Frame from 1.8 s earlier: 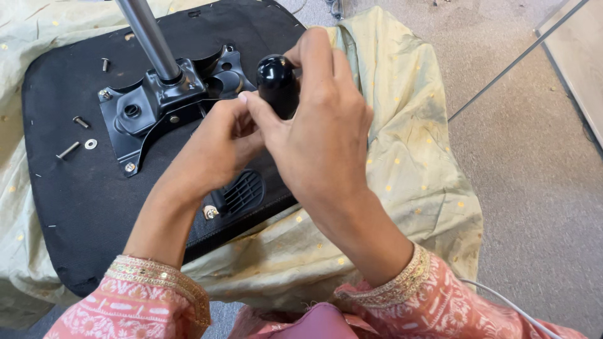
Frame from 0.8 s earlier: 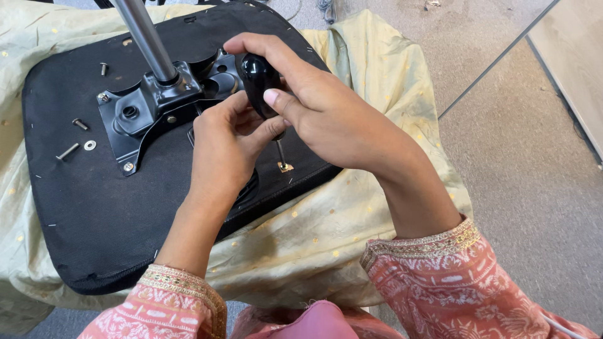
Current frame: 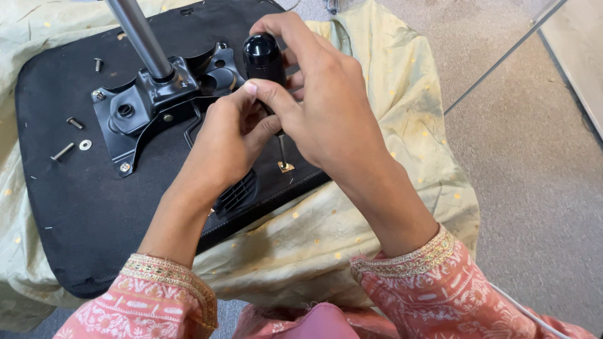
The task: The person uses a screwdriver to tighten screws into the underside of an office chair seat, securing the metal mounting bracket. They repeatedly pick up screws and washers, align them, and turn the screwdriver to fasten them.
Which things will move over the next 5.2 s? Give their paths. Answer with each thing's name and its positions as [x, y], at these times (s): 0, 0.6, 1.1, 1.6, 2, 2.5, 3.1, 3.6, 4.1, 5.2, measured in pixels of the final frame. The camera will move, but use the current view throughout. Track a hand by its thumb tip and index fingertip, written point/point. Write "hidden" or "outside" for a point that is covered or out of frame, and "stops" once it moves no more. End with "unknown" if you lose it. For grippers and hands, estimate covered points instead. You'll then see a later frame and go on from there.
black-handled screwdriver: [269, 83] [264, 91] [263, 97] [257, 98] [263, 99] [274, 91] [315, 87] [335, 88] [335, 86] [327, 85]
flat silver washer: [85, 145] [85, 145] [85, 145] [85, 145] [85, 145] [85, 145] [85, 145] [85, 145] [81, 138] [82, 128]
left hand: [283, 116]/[278, 101] [277, 130]/[275, 133] [285, 134]/[278, 120] [285, 92]/[285, 92] [297, 99]/[290, 101] [308, 109]/[297, 108] [177, 147]/[176, 138] [57, 158]/[30, 143] [79, 145]/[78, 142] [86, 129]/[73, 128]
right hand: [255, 90]/[262, 36] [239, 107]/[239, 47] [257, 115]/[228, 61] [254, 112]/[217, 46] [252, 118]/[231, 64] [253, 107]/[258, 64] [302, 63]/[320, 27] [322, 70]/[335, 35] [321, 70]/[334, 34] [308, 77]/[320, 44]

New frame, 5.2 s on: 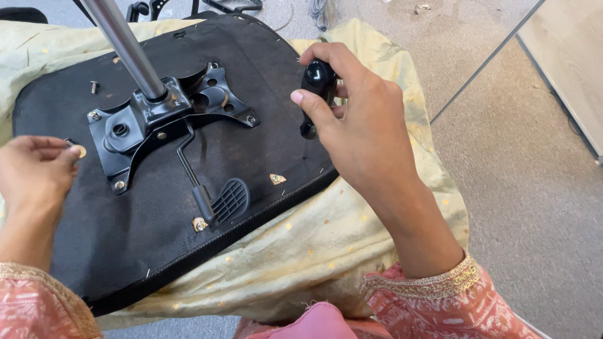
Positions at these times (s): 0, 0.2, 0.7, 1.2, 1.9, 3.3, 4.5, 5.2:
black-handled screwdriver: [315, 102] [314, 102] [298, 88] [291, 88] [287, 93] [301, 93] [292, 100] [294, 104]
flat silver washer: [80, 152] [147, 110] [252, 106] [256, 113] [260, 110] stops
long silver screw: [65, 172] [65, 172] [65, 172] [65, 172] [65, 172] [64, 180] [143, 117] [240, 102]
left hand: [83, 150]/[70, 149] [136, 109]/[133, 108] [244, 108]/[243, 109] [247, 117]/[246, 114] [254, 147]/[253, 122] [61, 196]/[40, 185] [150, 118]/[147, 112] [232, 98]/[237, 93]
right hand: [297, 95]/[307, 63] [295, 94]/[305, 60] [277, 101]/[285, 62] [270, 106]/[274, 63] [267, 112]/[271, 70] [279, 106]/[283, 68] [275, 118]/[274, 78] [275, 122]/[277, 81]

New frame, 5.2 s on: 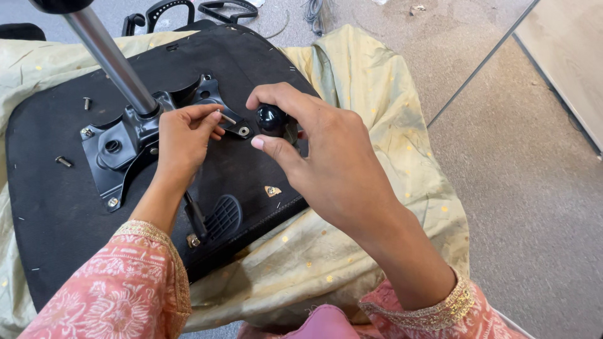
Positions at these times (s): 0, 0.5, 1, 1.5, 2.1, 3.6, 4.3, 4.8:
black-handled screwdriver: [275, 125] [271, 127] [267, 134] [266, 136] [267, 137] [243, 38] [234, 49] [220, 51]
long silver screw: [227, 118] [237, 122] [238, 124] [238, 125] [239, 126] [236, 118] stops
left hand: [220, 112]/[225, 107] [231, 120]/[234, 113] [233, 120]/[235, 113] [235, 120]/[236, 113] [236, 123]/[238, 116] [246, 130]/[242, 119] [248, 131]/[244, 123] [249, 131]/[246, 123]
right hand: [256, 144]/[256, 103] [251, 146]/[250, 106] [249, 154]/[246, 111] [249, 156]/[243, 116] [249, 158]/[246, 115] [223, 7]/outside [209, 20]/outside [193, 23]/outside

